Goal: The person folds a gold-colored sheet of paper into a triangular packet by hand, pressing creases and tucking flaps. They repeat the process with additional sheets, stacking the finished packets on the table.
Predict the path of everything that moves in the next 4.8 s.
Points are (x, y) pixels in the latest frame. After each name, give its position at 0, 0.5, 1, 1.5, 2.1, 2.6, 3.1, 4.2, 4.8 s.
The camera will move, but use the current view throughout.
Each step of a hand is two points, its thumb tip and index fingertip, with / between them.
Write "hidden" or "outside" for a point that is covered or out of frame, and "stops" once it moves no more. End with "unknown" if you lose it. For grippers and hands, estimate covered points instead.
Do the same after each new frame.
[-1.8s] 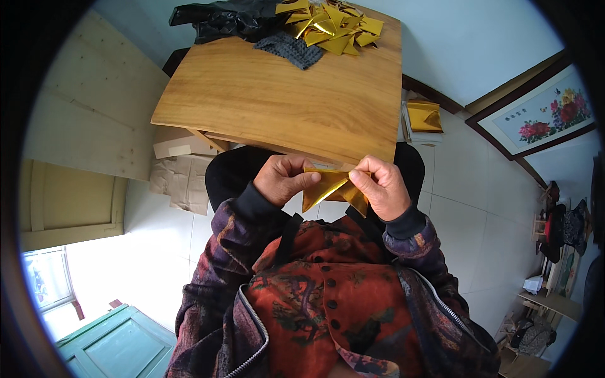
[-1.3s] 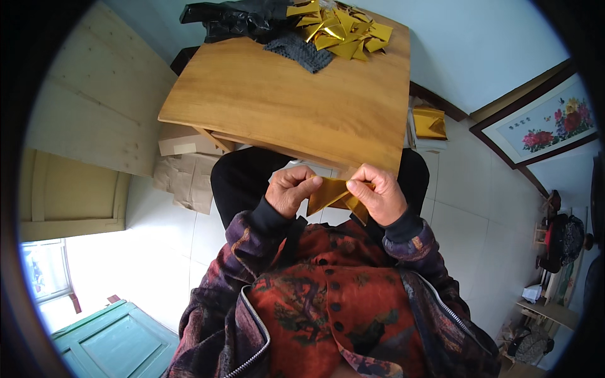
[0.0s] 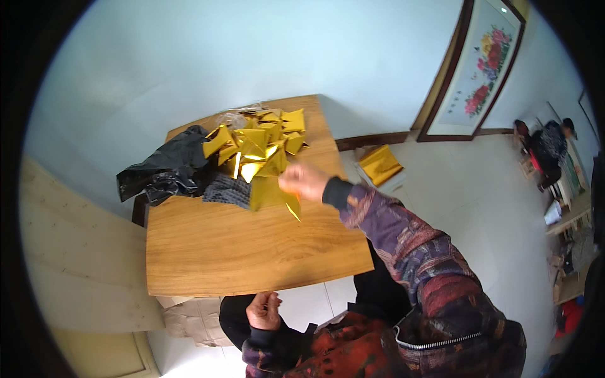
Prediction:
folded gold paper packet: (274, 194) (254, 145) (254, 145) (254, 145) (271, 191) (271, 203) (268, 194) (278, 297) (274, 280)
pile of gold paper packets: (257, 144) (257, 144) (257, 144) (260, 149) (267, 181) (258, 190) stops
gray knitted cloth: (228, 191) (228, 191) (228, 191) (228, 191) (248, 239) (232, 243) stops
folded gold paper packet: hidden hidden hidden hidden hidden hidden hidden (268, 211) (297, 292)
left hand: (273, 294)/(277, 296) (264, 262)/(261, 261) (254, 250)/(236, 231) (228, 135)/(220, 124) (248, 177)/(240, 163) (205, 244)/(191, 231) (240, 262)/(225, 251) (272, 304)/(272, 295) (279, 290)/(273, 283)
right hand: (278, 182)/(289, 189) (309, 191)/(309, 193) (299, 153)/(302, 151) (278, 119)/(285, 107) (274, 166)/(277, 148) (293, 139)/(296, 135) (269, 207)/(265, 183) (259, 228)/(265, 232) (311, 288)/(301, 286)

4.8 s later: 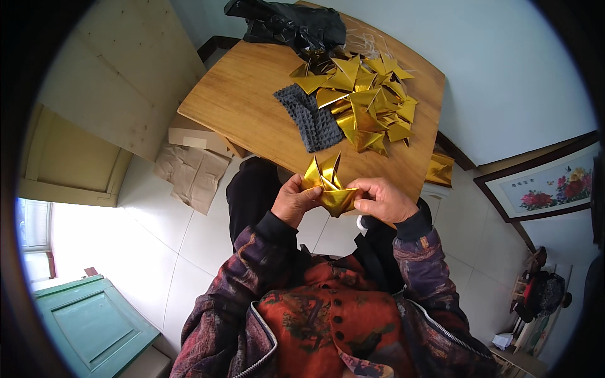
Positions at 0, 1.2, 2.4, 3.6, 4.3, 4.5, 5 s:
nested stack of gold packets: hidden (315, 173) (327, 170) (340, 173) stops
folded gold paper packet: hidden hidden (397, 128) (397, 128) (397, 128) (394, 128) (381, 156)
left hand: (319, 187)/(317, 178) (307, 177)/(313, 155) (315, 171)/(321, 151) (322, 176)/(331, 157) (317, 177)/(326, 155) (316, 177)/(325, 156) (320, 175)/(331, 161)
right hand: (355, 206)/(345, 198) (379, 123)/(385, 128) (371, 160)/(381, 157) (366, 186)/(372, 187) (397, 144)/(405, 142) (394, 139)/(406, 135) (391, 168)/(394, 173)

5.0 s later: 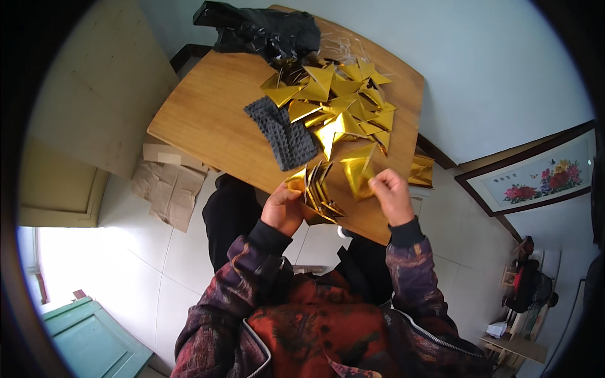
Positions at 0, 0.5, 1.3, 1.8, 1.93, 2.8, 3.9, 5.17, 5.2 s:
nested stack of gold packets: (314, 193) (310, 191) (314, 194) (298, 191) (297, 190) (310, 189) (305, 183) stops
folded gold paper packet: (338, 131) (338, 131) (331, 187) hidden hidden hidden hidden hidden hidden
folded gold paper packet: hidden hidden hidden hidden hidden (333, 133) (333, 133) (324, 174) (324, 174)
left hand: (296, 194)/(306, 177) (291, 192)/(297, 170) (293, 194)/(298, 167) (276, 189)/(285, 167) (275, 190)/(285, 168) (290, 192)/(302, 167) (277, 187)/(296, 170) (281, 192)/(302, 170) (281, 193)/(301, 170)
right hand: (370, 180)/(373, 185) (341, 181)/(340, 186) (339, 217)/(345, 213) (326, 133)/(330, 141) (317, 108)/(324, 119) (328, 208)/(339, 208) (320, 205)/(316, 194) (334, 205)/(342, 206) (332, 206)/(340, 206)

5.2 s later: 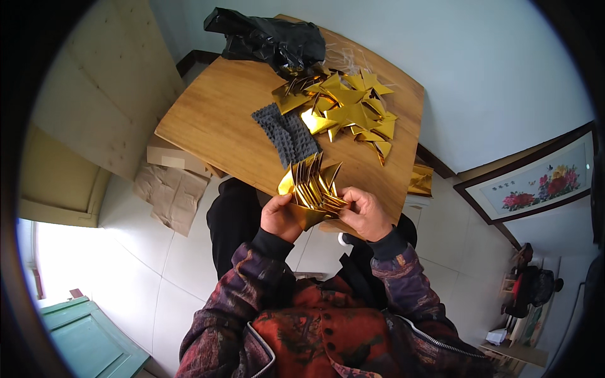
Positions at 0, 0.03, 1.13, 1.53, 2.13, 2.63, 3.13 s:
nested stack of gold packets: (311, 191) (311, 190) (308, 197) (304, 192) (309, 196) (317, 200) (322, 208)
left hand: (287, 196)/(307, 175) (287, 197)/(306, 176) (279, 200)/(298, 185) (276, 194)/(297, 179) (287, 196)/(307, 181) (293, 198)/(314, 185) (304, 202)/(318, 190)
right hand: (337, 210)/(346, 211) (335, 211)/(344, 211) (358, 127)/(370, 127) (370, 140)/(368, 136) (344, 213)/(336, 204) (348, 224)/(340, 216) (332, 212)/(337, 213)

